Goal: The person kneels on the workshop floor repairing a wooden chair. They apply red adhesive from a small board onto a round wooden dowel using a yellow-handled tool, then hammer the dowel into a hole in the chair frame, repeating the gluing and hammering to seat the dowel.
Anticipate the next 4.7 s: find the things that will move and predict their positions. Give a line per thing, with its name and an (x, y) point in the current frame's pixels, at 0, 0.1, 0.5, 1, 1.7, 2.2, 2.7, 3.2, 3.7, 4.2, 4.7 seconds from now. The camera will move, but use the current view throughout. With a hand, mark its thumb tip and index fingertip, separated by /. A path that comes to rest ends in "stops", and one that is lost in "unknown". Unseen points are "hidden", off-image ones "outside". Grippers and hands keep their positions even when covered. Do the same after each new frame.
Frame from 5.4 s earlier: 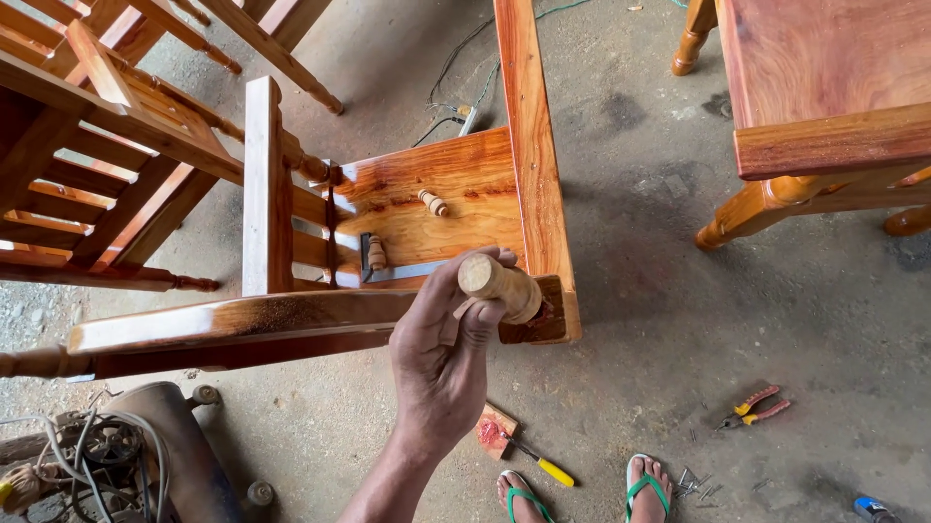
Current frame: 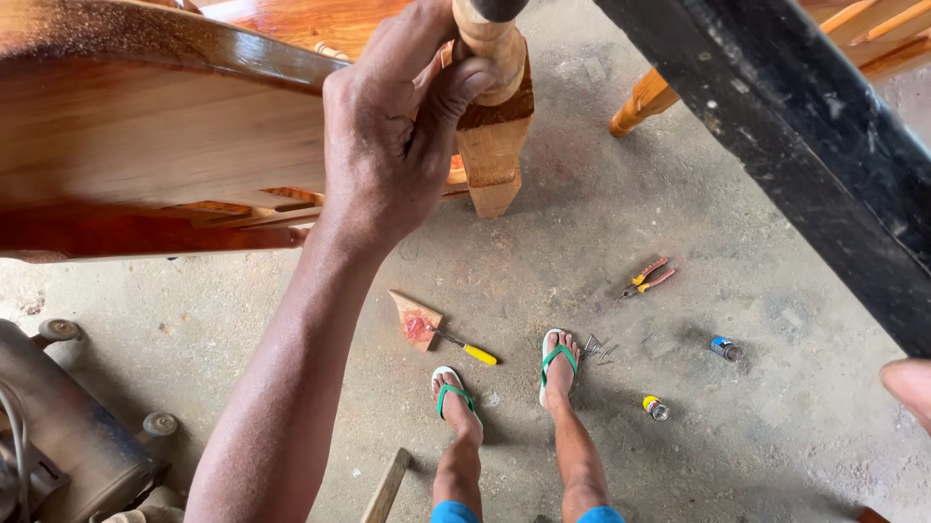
turned wooden dowel: (492, 46) (495, 48) (505, 60) (507, 73) (504, 100) (504, 131) (495, 137) (495, 130) (499, 116) (508, 130) (496, 120)
black claw hammer: hidden hidden hidden (726, 154) (690, 190) (659, 225) (650, 226) (640, 218) (667, 216) (660, 217) (680, 210)
left hand: (489, 62)/(475, 14) (492, 65)/(479, 19) (502, 78)/(492, 20) (507, 87)/(497, 36) (493, 119)/(494, 58) (490, 127)/(503, 85) (486, 131)/(496, 93) (487, 137)/(495, 95) (490, 132)/(497, 87) (493, 136)/(505, 79) (483, 141)/(492, 84)

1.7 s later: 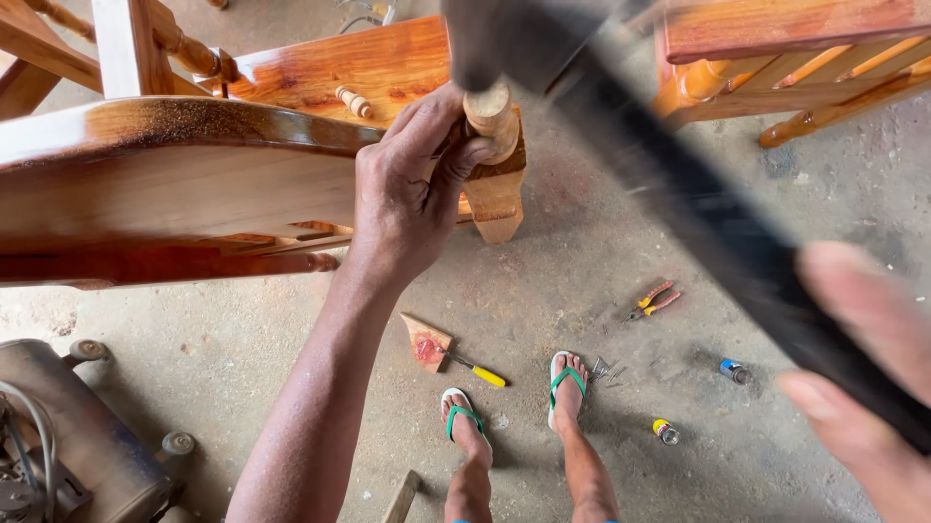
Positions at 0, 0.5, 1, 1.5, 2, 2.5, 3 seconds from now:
turned wooden dowel: (492, 122) (495, 151) (488, 157) (488, 150) (490, 136) (501, 149) (489, 140)
black claw hammer: (684, 196) (656, 233) (646, 234) (638, 225) (661, 223) (653, 225) (673, 217)
left hand: (484, 141)/(479, 85) (482, 148)/(490, 108) (480, 151)/(486, 116) (481, 157)/(485, 118) (483, 152)/(486, 109) (487, 155)/(493, 101) (478, 160)/(482, 107)
right hand: (799, 371)/(837, 265) (778, 378)/(777, 289) (769, 375)/(776, 287) (776, 363)/(781, 292) (774, 374)/(779, 304) (781, 348)/(787, 262) (783, 371)/(786, 286)

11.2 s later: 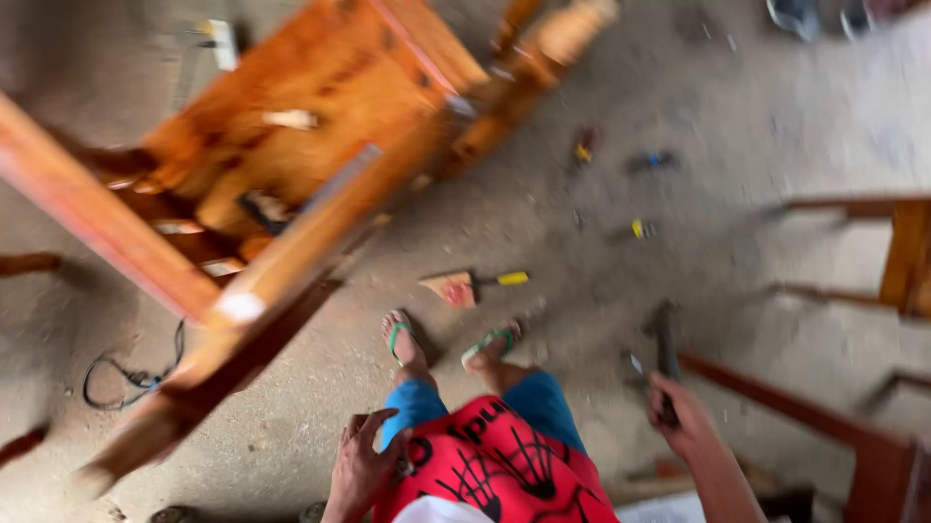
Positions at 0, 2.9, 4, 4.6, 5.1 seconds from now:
turned wooden dowel: (291, 119) hidden (517, 193) stops
black claw hammer: (665, 359) (629, 325) (587, 296) (579, 231) (579, 231)
left hand: (405, 433)/(398, 415) (422, 309)/(429, 315) (526, 195)/(527, 188) (519, 208)/(520, 193) (526, 213)/(523, 187)
right hand: (657, 376)/(658, 383) (584, 350)/(585, 361) (593, 278)/(598, 282) (575, 163)/(580, 157) (569, 177)/(567, 176)

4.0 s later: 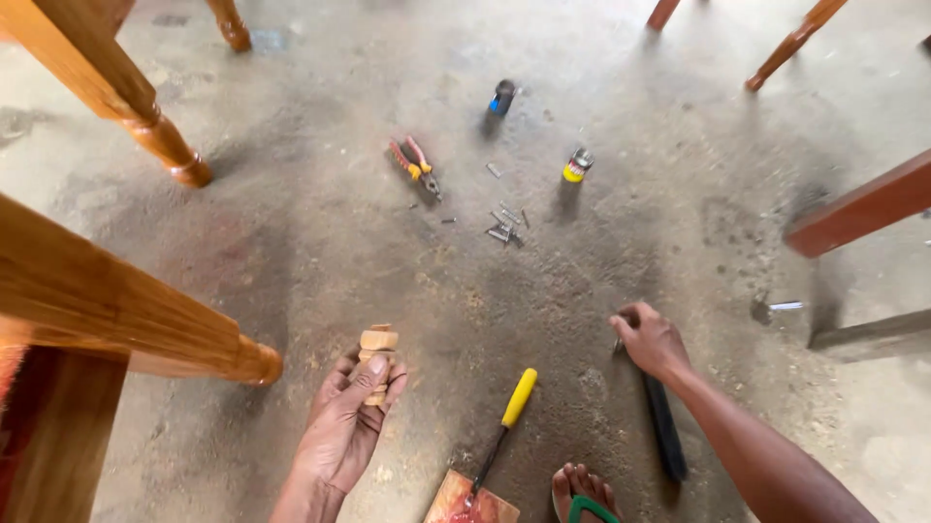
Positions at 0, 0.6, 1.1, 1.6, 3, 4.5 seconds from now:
turned wooden dowel: (377, 363) (407, 345) (406, 343) (403, 327) stops
black claw hammer: (659, 410) (601, 367) stops
small metal nail: hidden hidden (433, 248) (469, 375) (405, 329) (407, 328)
left hand: (377, 362)/(378, 343) (424, 355)/(404, 337) (439, 352)/(399, 327) (459, 378)/(460, 369) (404, 333)/(402, 325) (412, 333)/(407, 328)
right hand: (614, 319)/(626, 313) (432, 227)/(430, 215) (439, 249)/(437, 251) (478, 365)/(472, 362) (414, 347)/(406, 319) (424, 347)/(409, 320)

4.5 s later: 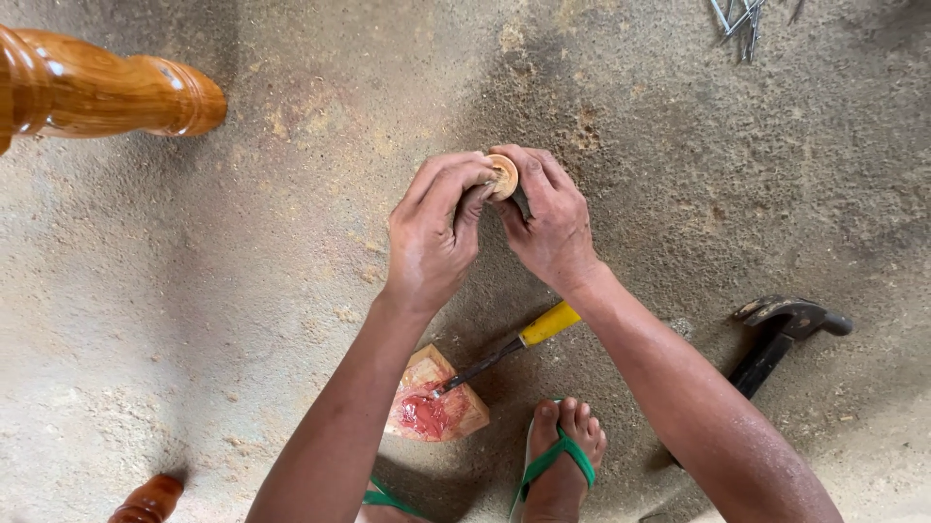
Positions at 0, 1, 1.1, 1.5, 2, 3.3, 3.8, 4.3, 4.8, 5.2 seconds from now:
turned wooden dowel: (499, 177) (487, 182) (489, 185) (486, 189) (474, 192) (483, 198) (483, 186) (483, 225) (501, 299) (505, 297)
black claw hammer: (756, 363) (756, 363) (756, 363) (792, 376) (593, 282) (603, 281) (616, 244) (680, 205) stops
small metal nail: (493, 174) (491, 175) (492, 176) (492, 176) hidden hidden hidden (494, 207) (503, 249) (504, 248)
left hand: (497, 188)/(493, 176) (492, 183)/(490, 168) (493, 182)/(492, 169) (490, 182)/(490, 169) (491, 182)/(499, 169) (489, 183)/(495, 172) (490, 188)/(488, 170) (518, 215)/(449, 165) (518, 286)/(499, 245) (515, 289)/(508, 251)
right hand: (498, 196)/(498, 148) (677, 335)/(753, 331) (683, 368)/(765, 372) (748, 375)/(763, 386) (608, 325)/(635, 316) (603, 322)/(632, 314) (617, 295)/(648, 287) (633, 248)/(697, 192) (503, 251)/(501, 195) (507, 246)/(502, 196)

